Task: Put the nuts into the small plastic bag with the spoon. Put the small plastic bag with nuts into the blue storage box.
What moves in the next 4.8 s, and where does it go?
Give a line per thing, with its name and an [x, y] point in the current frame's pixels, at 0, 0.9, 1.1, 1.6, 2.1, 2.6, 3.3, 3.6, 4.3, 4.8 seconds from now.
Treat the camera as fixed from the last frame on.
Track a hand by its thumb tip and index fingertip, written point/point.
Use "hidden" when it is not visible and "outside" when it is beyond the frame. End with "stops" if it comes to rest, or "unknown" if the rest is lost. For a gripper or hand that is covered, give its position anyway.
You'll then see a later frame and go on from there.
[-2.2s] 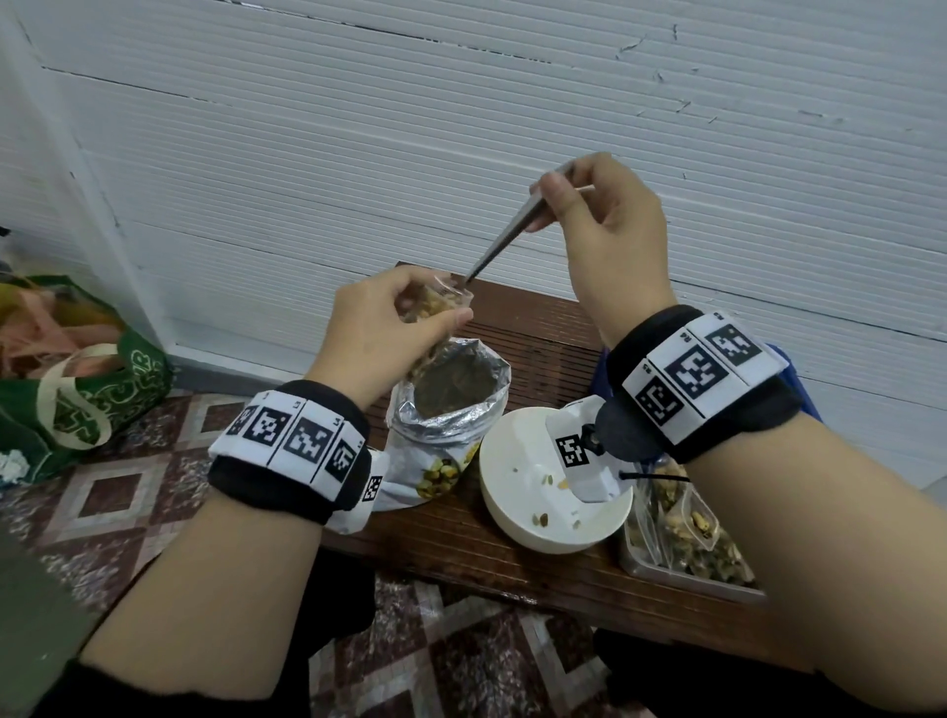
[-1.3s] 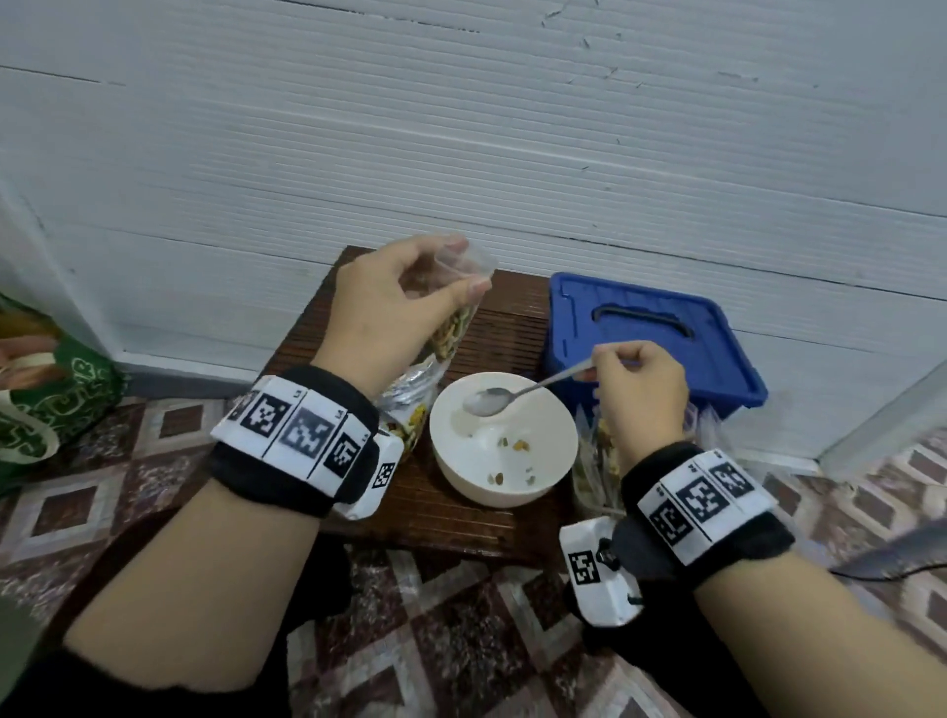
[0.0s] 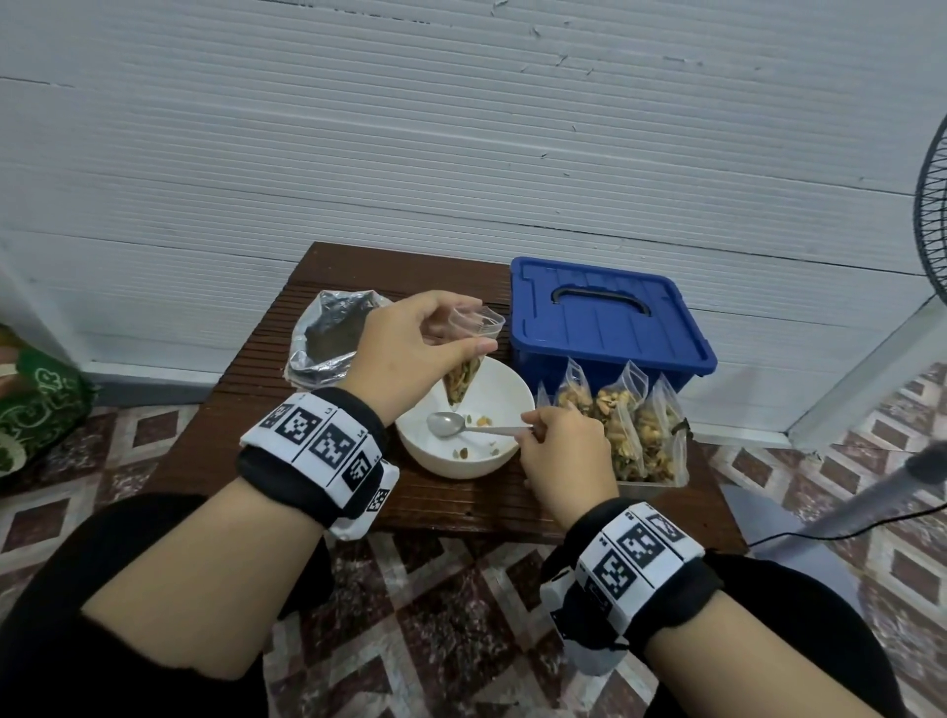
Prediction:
small plastic bag of nuts: [466, 355] [564, 355] [605, 370] [600, 420] [602, 420] [599, 426] [578, 434] hidden hidden hidden
mixed nuts foil pouch: [329, 348] [329, 348] [329, 348] [329, 348] [329, 348] [329, 348] [329, 348] [329, 348] [312, 368] [306, 371]
left hand: [495, 347]/[483, 306] [576, 347]/[555, 309] [610, 360]/[585, 323] [615, 419]/[597, 381] [622, 433]/[615, 374] [618, 435]/[613, 381] [530, 318]/[525, 297] [317, 240]/[313, 241] [317, 301]/[294, 311] [320, 324]/[308, 296]
right hand: [525, 427]/[520, 414] [652, 361]/[640, 383] [675, 368]/[663, 383] [700, 384]/[675, 391] [694, 387]/[667, 391] [695, 389]/[667, 391] [649, 353]/[634, 358] [481, 299]/[470, 314] [356, 293]/[361, 311] [335, 342]/[339, 309]

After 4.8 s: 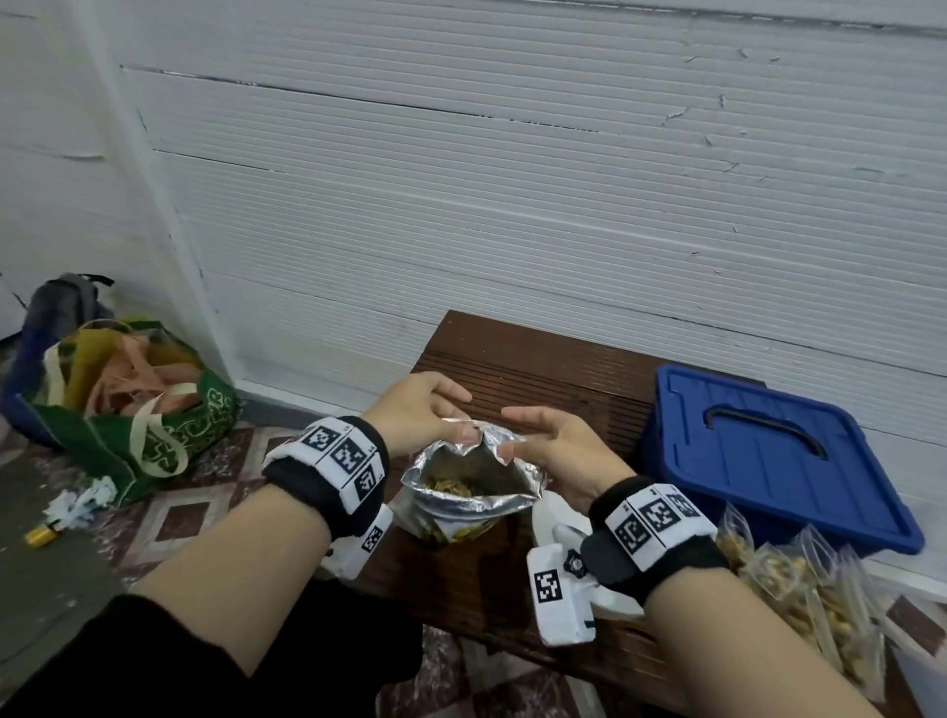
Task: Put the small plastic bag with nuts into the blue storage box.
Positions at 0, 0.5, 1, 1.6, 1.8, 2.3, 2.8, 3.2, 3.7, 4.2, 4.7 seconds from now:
left hand: [482, 438]/[470, 404] [460, 432]/[456, 395] [421, 443]/[421, 426] [426, 438]/[419, 393] [414, 429]/[414, 395] [418, 428]/[412, 405] [400, 424]/[402, 397] [409, 459]/[418, 402] [408, 427]/[408, 413] [407, 427]/[394, 418] [389, 421]/[381, 415]
right hand: [494, 458]/[497, 420] [518, 434]/[501, 407] [525, 448]/[528, 411] [509, 434]/[525, 392] [523, 443]/[529, 397] [525, 438]/[534, 417] [528, 422]/[539, 403] [529, 468]/[531, 423] [527, 456]/[522, 426] [539, 440]/[525, 438] [530, 453]/[524, 435]

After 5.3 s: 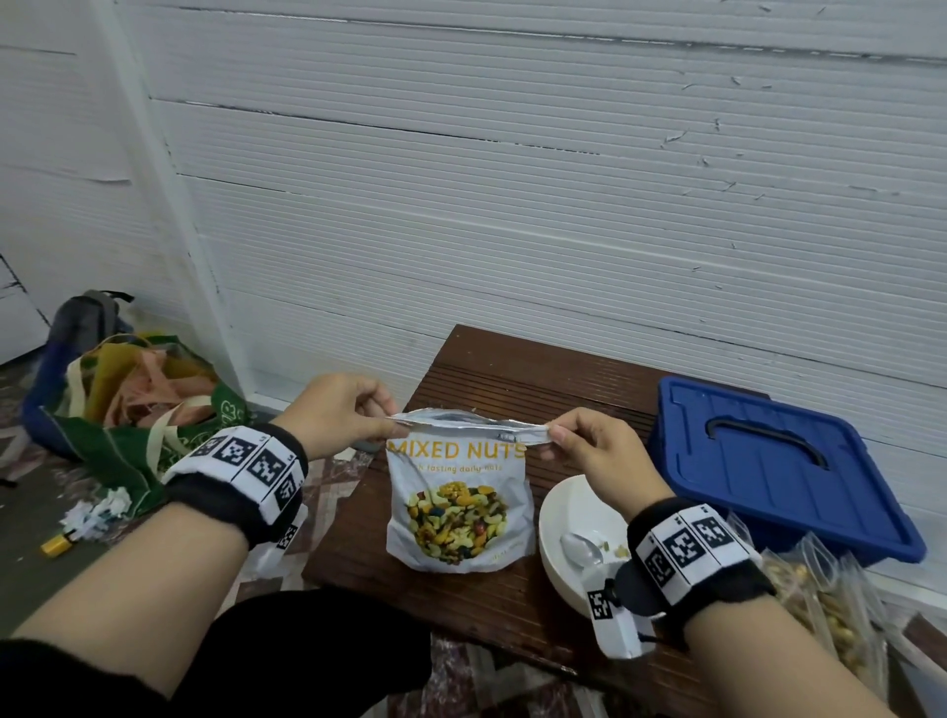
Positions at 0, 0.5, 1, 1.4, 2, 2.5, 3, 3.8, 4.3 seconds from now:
mixed nuts foil pouch: [462, 490] [468, 489] [467, 484] [459, 483] [461, 478] [476, 478] [472, 471] stops
left hand: [404, 440]/[393, 424] [412, 437]/[406, 429] [465, 434]/[462, 406] [501, 414]/[496, 421] [502, 402]/[498, 411] [424, 438]/[422, 418] [415, 408]/[411, 408] [418, 423]/[417, 414] [440, 422]/[438, 411]
right hand: [553, 434]/[545, 445] [555, 428]/[547, 442] [538, 426]/[539, 437] [518, 479]/[506, 457] [520, 472]/[525, 478] [543, 421]/[545, 426] [549, 418]/[553, 426] [532, 411]/[529, 415] [511, 413]/[516, 417]

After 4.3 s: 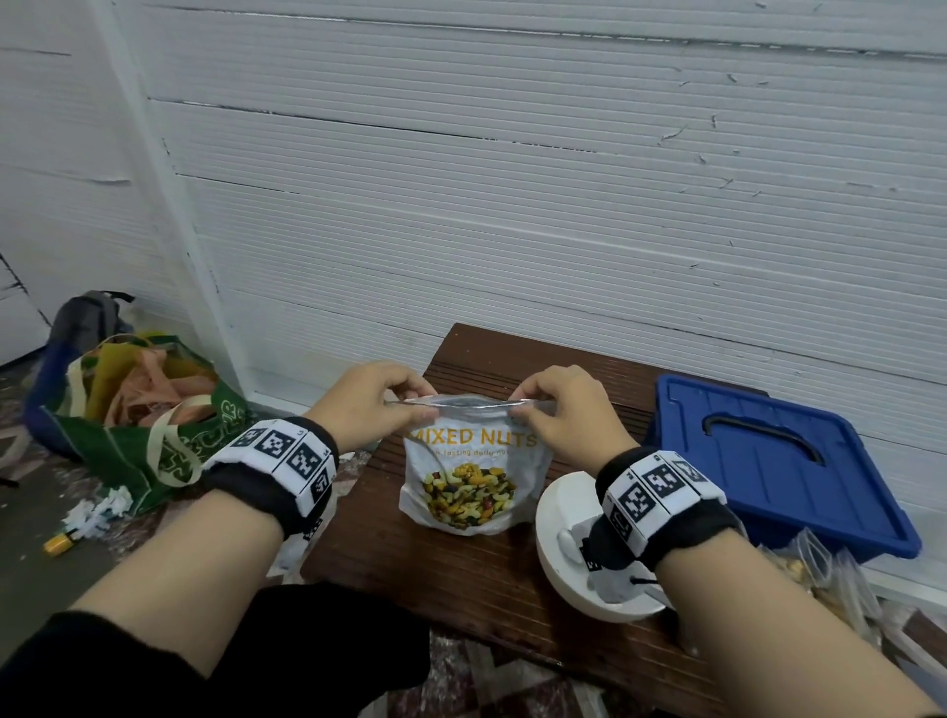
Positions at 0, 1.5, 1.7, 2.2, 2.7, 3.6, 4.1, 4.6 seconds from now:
mixed nuts foil pouch: [473, 465] [467, 473] [467, 474] [471, 466] [469, 458] [479, 455] [476, 446] [474, 411]
white bowl: [599, 546] [599, 546] [599, 546] [599, 546] [599, 546] [622, 590] [604, 547] [554, 533]
left hand: [437, 419]/[434, 408] [422, 428]/[414, 423] [423, 426]/[416, 420] [401, 423]/[396, 421] [405, 408]/[403, 407] [461, 395]/[461, 397] [459, 378]/[459, 386] [459, 339]/[458, 348]
right hand: [507, 410]/[512, 414] [454, 398]/[457, 408] [458, 398]/[457, 406] [533, 416]/[539, 417] [543, 410]/[538, 409] [602, 596]/[603, 616] [607, 580]/[634, 571] [609, 567]/[621, 534]

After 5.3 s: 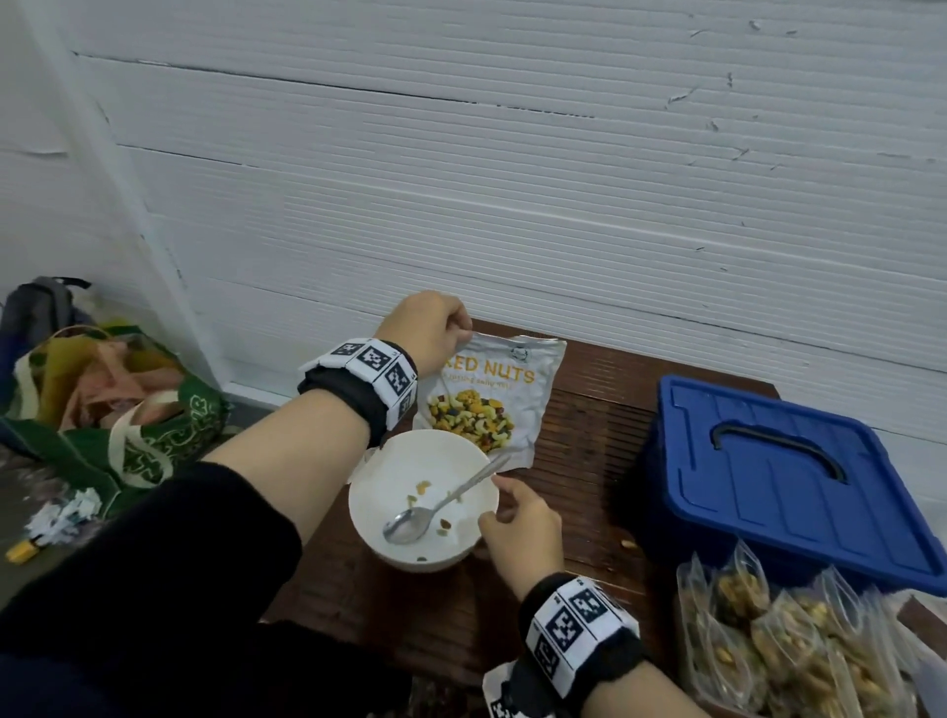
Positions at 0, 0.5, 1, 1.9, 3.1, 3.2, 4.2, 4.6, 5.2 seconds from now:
mixed nuts foil pouch: [488, 400] [491, 403] [467, 386] stops
clear tray of filled nut bags: [792, 644] [792, 644] [792, 644] [783, 659] [708, 662] stops
blue box lid with black handle: [789, 477] [789, 477] [789, 477] [789, 477] [789, 477] [786, 474] [745, 480] [778, 341] [716, 352]
small plastic bag of nuts: hidden hidden hidden [808, 616] [752, 621] stops
left hand: [467, 333]/[467, 335] [480, 354]/[475, 323] [637, 459]/[637, 442] [694, 574]/[668, 551] [649, 455]/[640, 455] [669, 460]/[645, 448] [641, 446]/[620, 423] [681, 325]/[661, 310] [646, 341]/[642, 331]
right hand: [491, 520]/[490, 479] [512, 504]/[513, 477] [730, 513]/[716, 502] [887, 633]/[870, 648] outside [926, 554]/[921, 537] [907, 541]/[880, 518] [912, 389]/[912, 373] [808, 387]/[799, 366]

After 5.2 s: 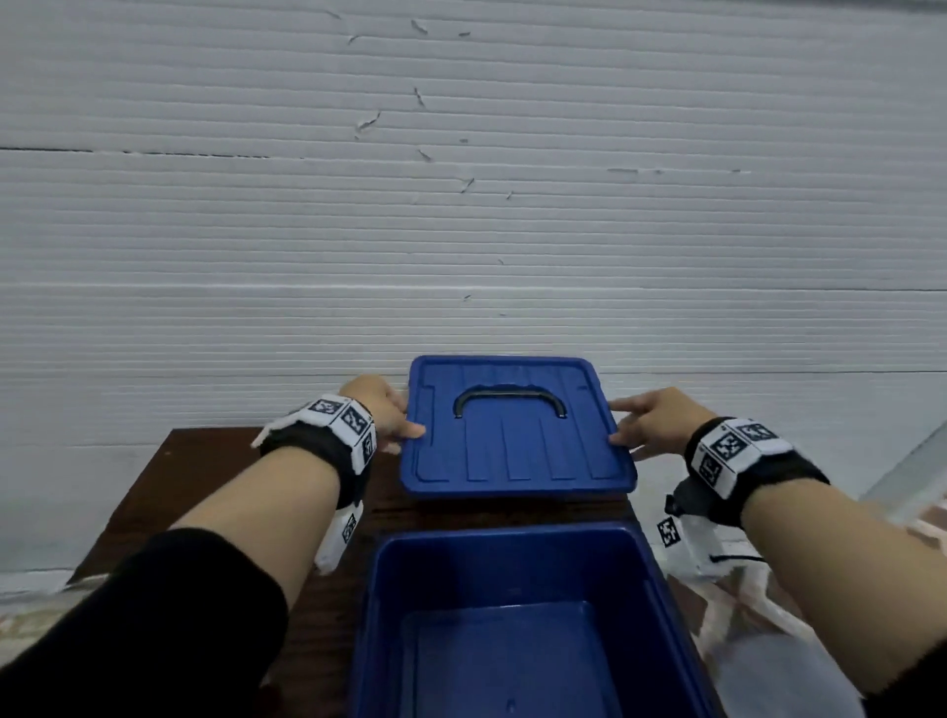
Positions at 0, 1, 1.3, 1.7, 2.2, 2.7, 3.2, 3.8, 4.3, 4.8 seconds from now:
blue box lid with black handle: [513, 423] [486, 479] stops
left hand: [421, 437]/[412, 428] [412, 453]/[395, 486] [420, 449]/[409, 485] [444, 617]/[428, 638] outside outside outside outside outside outside
right hand: [614, 448]/[605, 417] [581, 482]/[573, 463] [600, 457]/[586, 448] [619, 691]/[589, 666] outside outside outside outside outside outside

